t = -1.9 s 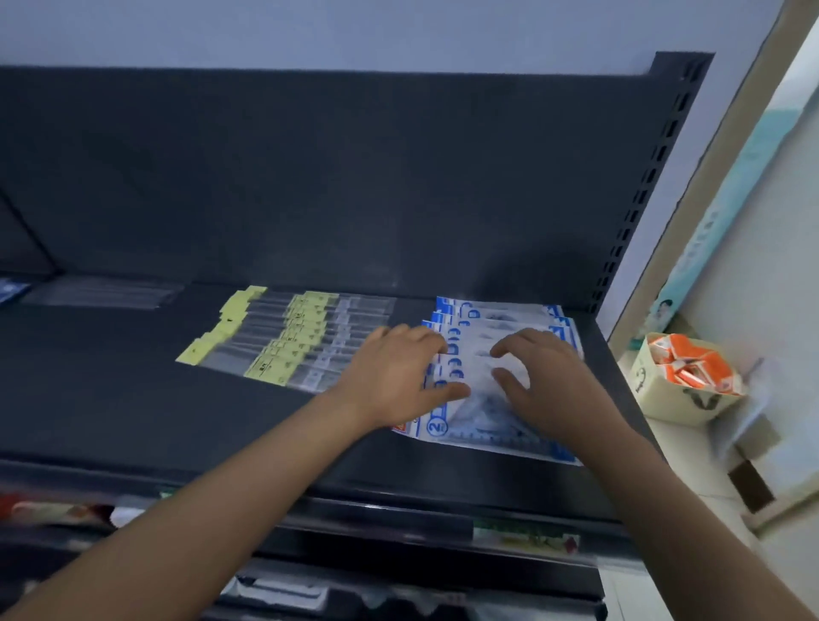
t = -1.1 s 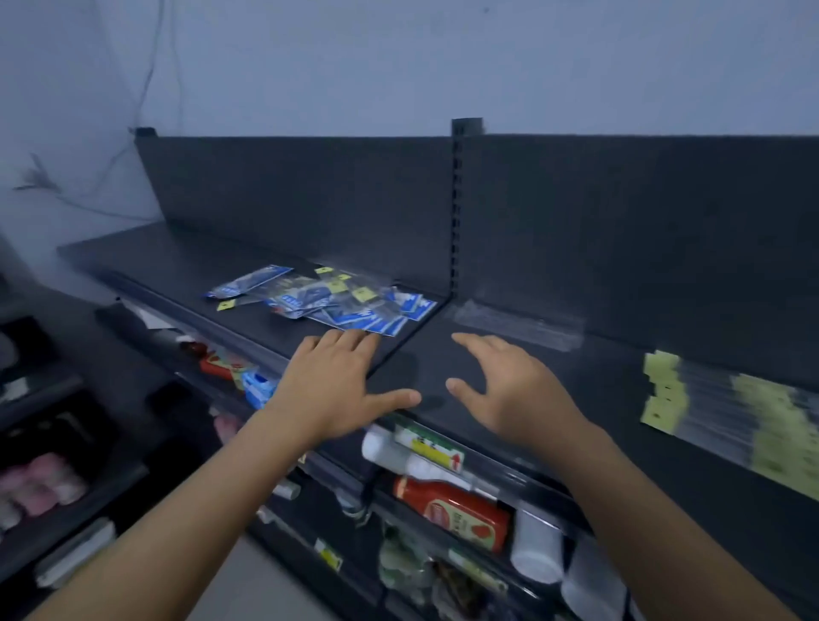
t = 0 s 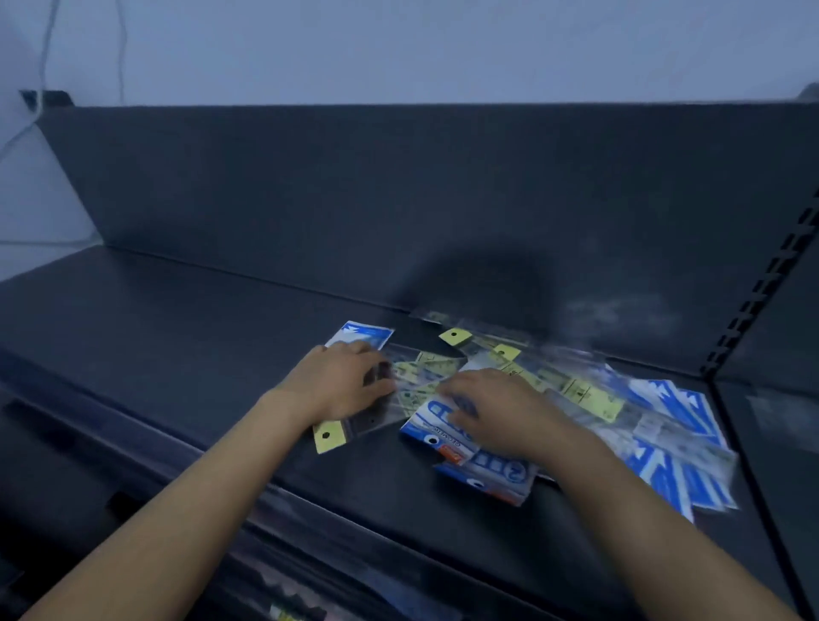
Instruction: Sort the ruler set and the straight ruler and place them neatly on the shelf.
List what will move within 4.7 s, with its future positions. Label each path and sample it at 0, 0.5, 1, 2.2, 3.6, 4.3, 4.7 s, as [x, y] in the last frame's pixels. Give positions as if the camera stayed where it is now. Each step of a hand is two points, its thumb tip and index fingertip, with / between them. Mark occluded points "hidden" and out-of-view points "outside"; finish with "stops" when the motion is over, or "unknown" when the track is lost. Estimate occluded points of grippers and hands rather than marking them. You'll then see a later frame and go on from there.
blue triangle ruler set pack: [454, 412] [439, 397] [423, 403] [477, 434] outside outside hidden
clear straight ruler in plain sleeve: hidden [380, 360] [344, 350] hidden outside hidden hidden
left hand: [393, 378]/[392, 354] [377, 393]/[376, 368] [370, 346]/[358, 339] [470, 390]/[440, 390] outside outside unknown
right hand: [447, 412]/[446, 400] [462, 400]/[465, 392] [438, 423]/[419, 358] [474, 383]/[478, 392] outside unknown

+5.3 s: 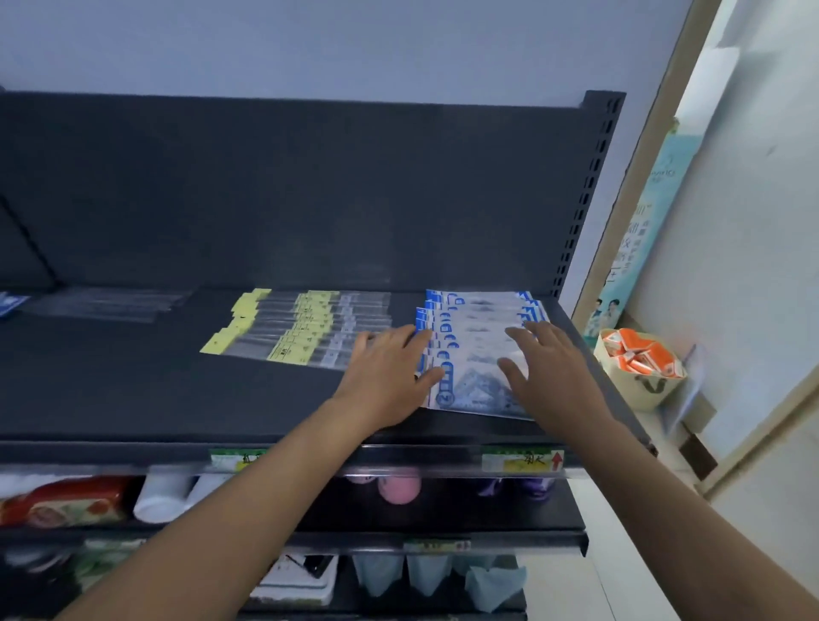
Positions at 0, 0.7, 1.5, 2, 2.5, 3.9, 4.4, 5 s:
straight ruler with yellow label: hidden hidden outside outside outside outside [41, 312] [208, 340]
left hand: [439, 361]/[430, 323] outside outside outside outside outside [47, 310]/[48, 317] [190, 339]/[201, 329]
right hand: [503, 356]/[509, 325] outside outside outside outside outside [78, 319]/[78, 316] [244, 348]/[260, 332]

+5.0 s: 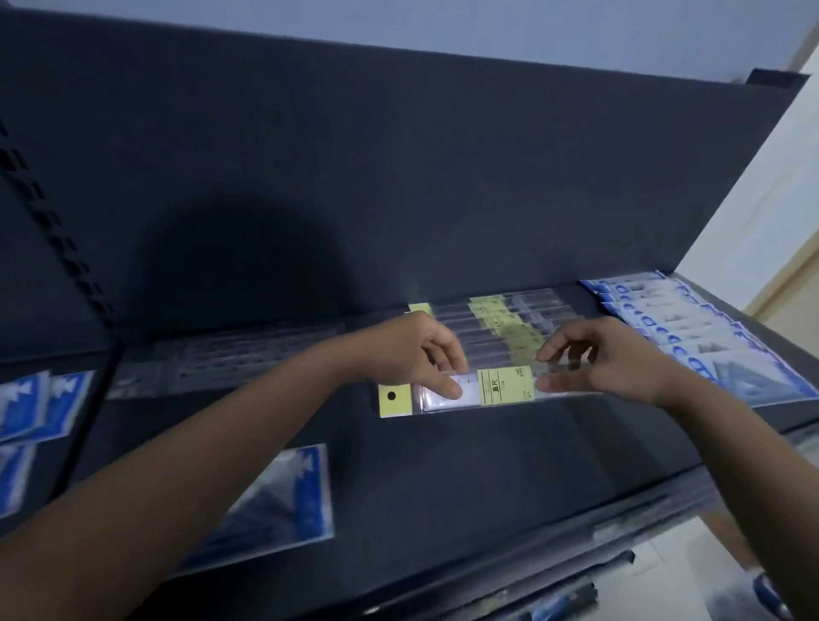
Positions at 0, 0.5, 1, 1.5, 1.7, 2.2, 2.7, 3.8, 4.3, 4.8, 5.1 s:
blue triangle ruler set pack: [237, 515] [237, 515] [237, 515] [156, 545] [179, 536] [580, 408] [749, 388] [701, 366] [701, 366] hidden hidden
straight ruler with yellow label: [484, 389] [541, 395] [543, 394] [543, 394] [543, 394] [543, 394] [543, 394] [543, 394] [543, 394] hidden hidden
left hand: [463, 394]/[464, 377] [516, 400]/[512, 377] [431, 426]/[418, 400] [151, 551]/[147, 488] [181, 491]/[162, 487] [582, 363]/[575, 374] [770, 391]/[709, 351] [793, 362]/[699, 323] [788, 554]/[607, 508] unknown
right hand: [536, 390]/[544, 366] [586, 394]/[591, 381] [467, 420]/[450, 398] [228, 544]/[244, 475] [252, 499]/[261, 468] [633, 380]/[643, 392] [792, 354]/[796, 353] [763, 336]/[737, 315] [772, 518]/[676, 426] outside outside

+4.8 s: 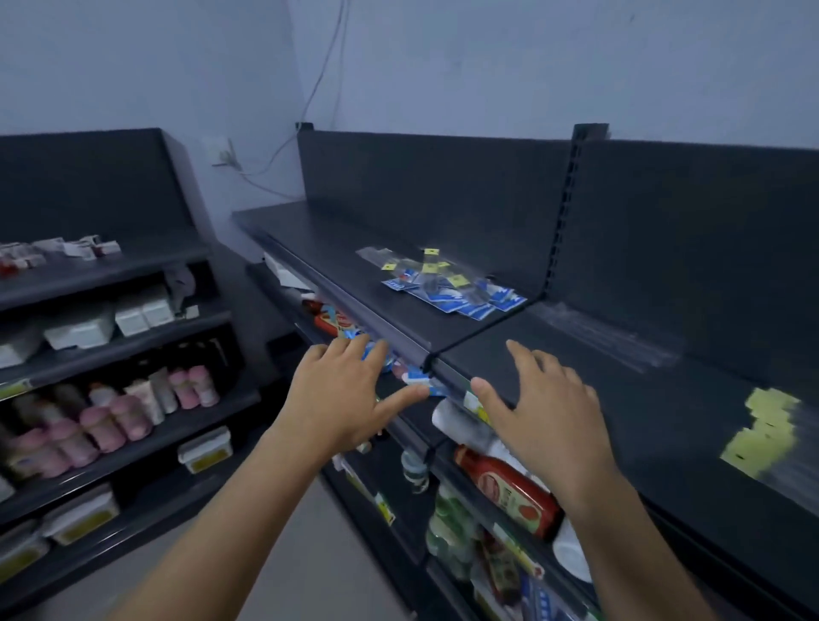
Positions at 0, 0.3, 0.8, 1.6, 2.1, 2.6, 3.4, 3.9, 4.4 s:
clear straight ruler in plain sleeve: hidden hidden [374, 244] [388, 260] [375, 245] [377, 236] [397, 232] [387, 232] [385, 226]
straight ruler with yellow label: hidden hidden hidden [412, 256] [419, 258] [412, 241] [415, 255] [409, 251] [393, 227]
left hand: [425, 389]/[386, 338] [395, 328]/[374, 296] [395, 267]/[388, 255] [385, 265]/[400, 258] [376, 245]/[381, 242] [379, 235]/[380, 235] [401, 233]/[398, 233] [391, 234]/[389, 235] [388, 224]/[391, 228]
right hand: [476, 375]/[510, 334] [429, 308]/[458, 286] [404, 256]/[423, 250] [402, 259]/[415, 258] [415, 261]/[426, 251] [413, 243]/[417, 241] [417, 257]/[423, 257] [401, 258]/[424, 257] [393, 243]/[416, 243]

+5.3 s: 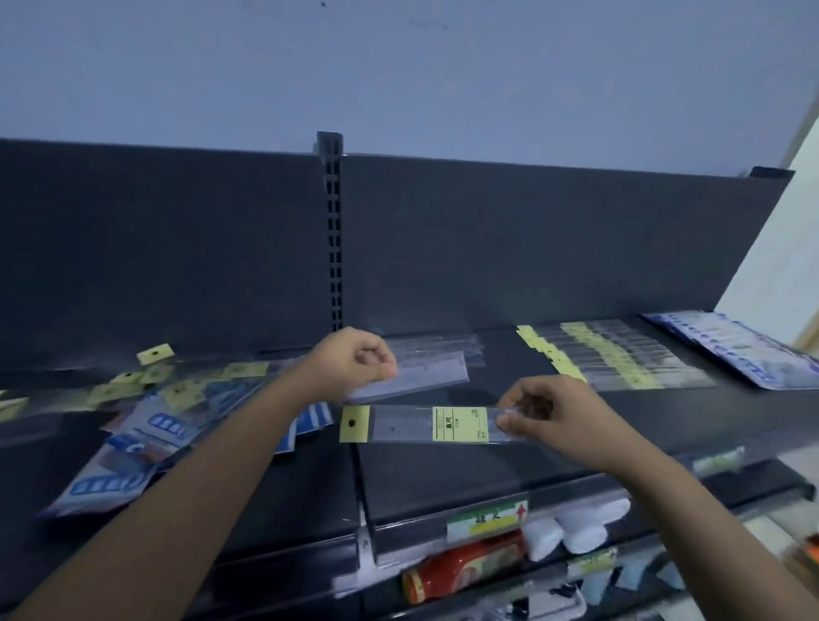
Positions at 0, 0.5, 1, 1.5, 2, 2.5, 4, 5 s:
clear straight ruler in plain sleeve: [399, 376] [438, 364] [425, 370] [425, 370] [425, 370] [425, 370] hidden hidden
straight ruler with yellow label: [442, 424] [456, 399] [547, 373] [631, 393] [629, 384] stops
clear straight ruler in plain sleeve: hidden hidden hidden hidden hidden hidden outside [25, 363]
blue triangle ruler set pack: hidden hidden hidden hidden hidden hidden [144, 415] [135, 460]
left hand: [398, 370]/[392, 373] [435, 365]/[427, 358] [569, 367]/[563, 366] [638, 389]/[632, 376] [615, 371]/[598, 357] [349, 473]/[288, 435] outside [68, 373]/[76, 376]
right hand: [496, 417]/[504, 422] [498, 391]/[504, 391] [591, 364]/[596, 360] [673, 384]/[670, 383] [637, 365]/[612, 351] [400, 434]/[372, 388] [92, 422]/[120, 398] [181, 428]/[187, 418]

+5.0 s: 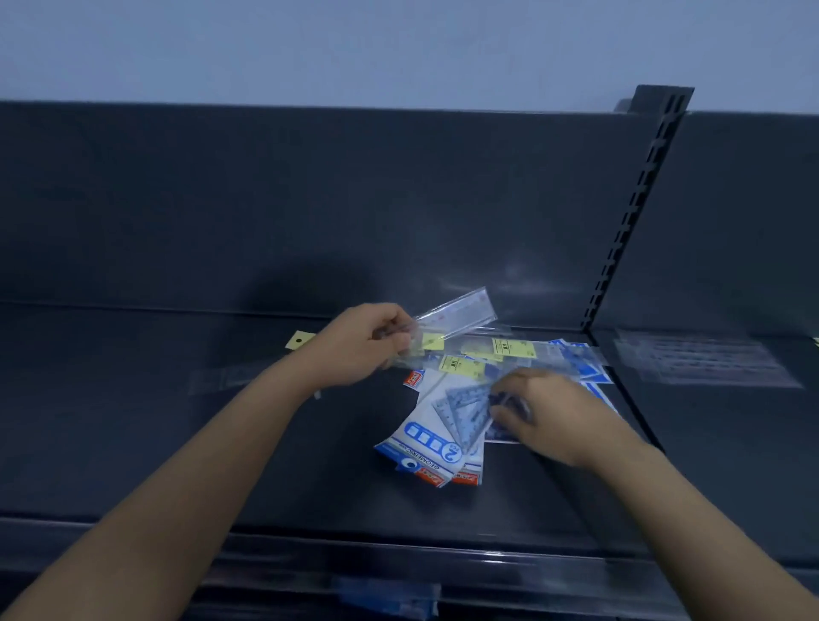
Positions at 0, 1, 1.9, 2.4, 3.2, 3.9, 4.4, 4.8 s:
clear straight ruler in plain sleeve: [416, 328] [396, 313] [448, 316] [700, 388] [736, 367] [767, 386] stops
blue triangle ruler set pack: [448, 423] [358, 448] [409, 392] [776, 488] outside outside outside outside
left hand: [406, 335]/[410, 338] [387, 319]/[392, 325] [437, 320]/[443, 324] [675, 382]/[692, 385] [757, 359]/[748, 359] outside outside outside
right hand: [493, 402]/[486, 391] [401, 445]/[403, 374] [460, 397]/[466, 386] outside outside outside outside outside

